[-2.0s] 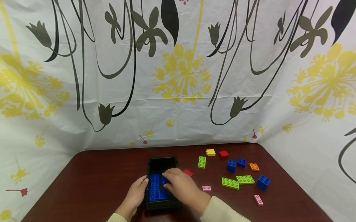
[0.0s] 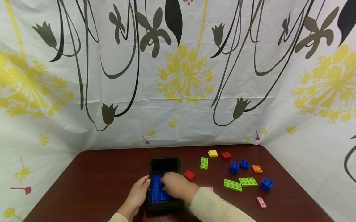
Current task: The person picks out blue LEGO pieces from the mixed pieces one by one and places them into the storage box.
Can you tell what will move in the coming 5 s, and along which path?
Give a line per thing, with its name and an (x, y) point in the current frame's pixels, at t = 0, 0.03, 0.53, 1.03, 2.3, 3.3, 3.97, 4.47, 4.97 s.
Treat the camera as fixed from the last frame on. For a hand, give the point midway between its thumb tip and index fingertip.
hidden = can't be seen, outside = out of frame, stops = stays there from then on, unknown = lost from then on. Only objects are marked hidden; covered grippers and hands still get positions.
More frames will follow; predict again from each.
right hand: (165, 187) (164, 187) (165, 188) (164, 189) (167, 185) (169, 175) (186, 169) (199, 169) (213, 167)

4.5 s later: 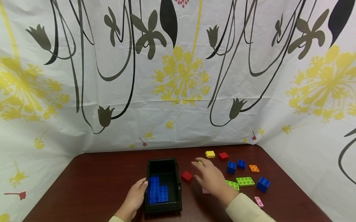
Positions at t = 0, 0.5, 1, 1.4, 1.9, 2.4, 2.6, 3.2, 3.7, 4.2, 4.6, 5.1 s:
blue square LEGO brick: (231, 167) (231, 167) hidden hidden hidden (230, 168) (229, 168) (228, 166) (218, 164) (206, 164) (195, 164) (182, 165)
right hand: (196, 170) (210, 168) (221, 166) (227, 165) (231, 167) (233, 167) (233, 167) (229, 166) (219, 164) (207, 165) (196, 165) (184, 166)

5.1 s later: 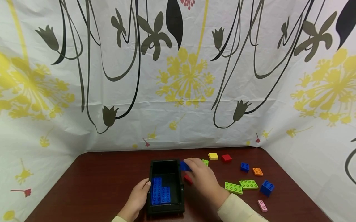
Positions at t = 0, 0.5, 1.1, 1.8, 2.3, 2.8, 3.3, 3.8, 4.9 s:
blue square LEGO brick: (185, 166) (170, 171) (165, 174) (164, 178) (164, 179) (163, 181) (162, 182) (163, 182) (165, 181)
right hand: (188, 167) (173, 172) (167, 174) (166, 179) (167, 180) (166, 181) (165, 183) (163, 183) (170, 181)

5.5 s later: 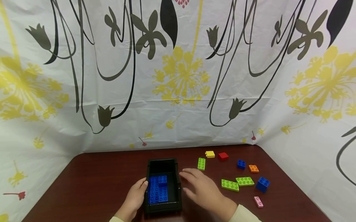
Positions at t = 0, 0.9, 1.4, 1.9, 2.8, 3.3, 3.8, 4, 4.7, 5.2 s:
blue square LEGO brick: (263, 184) (263, 184) (263, 184) (263, 184) (263, 184) (262, 183) (262, 182) (262, 182) (261, 183) (258, 179)
right hand: (184, 182) (211, 182) (225, 178) (238, 177) (259, 179) (262, 182) (264, 184) (265, 187) (265, 183) (260, 178)

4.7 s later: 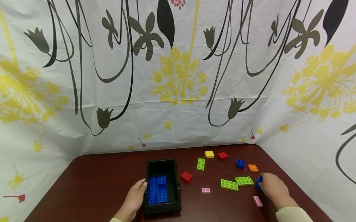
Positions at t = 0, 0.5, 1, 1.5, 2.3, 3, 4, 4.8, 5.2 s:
blue square LEGO brick: (260, 183) (256, 178) (242, 170) (227, 170) (206, 176) (185, 185) (170, 188) (168, 192) (167, 194)
right hand: (264, 183) (259, 177) (245, 170) (229, 171) (208, 178) (188, 185) (171, 191) (171, 196) (173, 198)

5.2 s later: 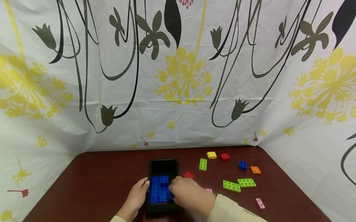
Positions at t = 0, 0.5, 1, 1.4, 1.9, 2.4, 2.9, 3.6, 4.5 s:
right hand: (176, 197) (175, 198) (176, 199) (176, 199) (177, 201) (175, 198) (176, 181) (198, 165) (233, 158)

